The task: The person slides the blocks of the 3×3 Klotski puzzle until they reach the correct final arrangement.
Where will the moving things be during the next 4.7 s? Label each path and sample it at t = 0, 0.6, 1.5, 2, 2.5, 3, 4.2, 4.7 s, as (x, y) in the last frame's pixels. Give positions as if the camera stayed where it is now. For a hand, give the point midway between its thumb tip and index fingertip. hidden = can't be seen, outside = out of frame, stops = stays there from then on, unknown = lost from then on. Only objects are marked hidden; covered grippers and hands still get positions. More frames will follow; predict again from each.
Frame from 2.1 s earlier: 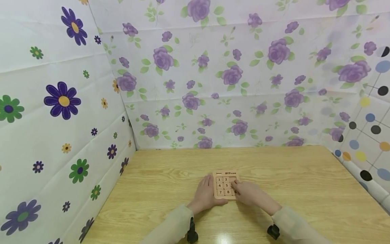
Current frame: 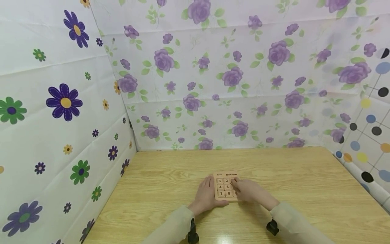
right hand: (230, 183) (231, 184) (237, 194) (236, 196) (233, 194) (232, 190) stops

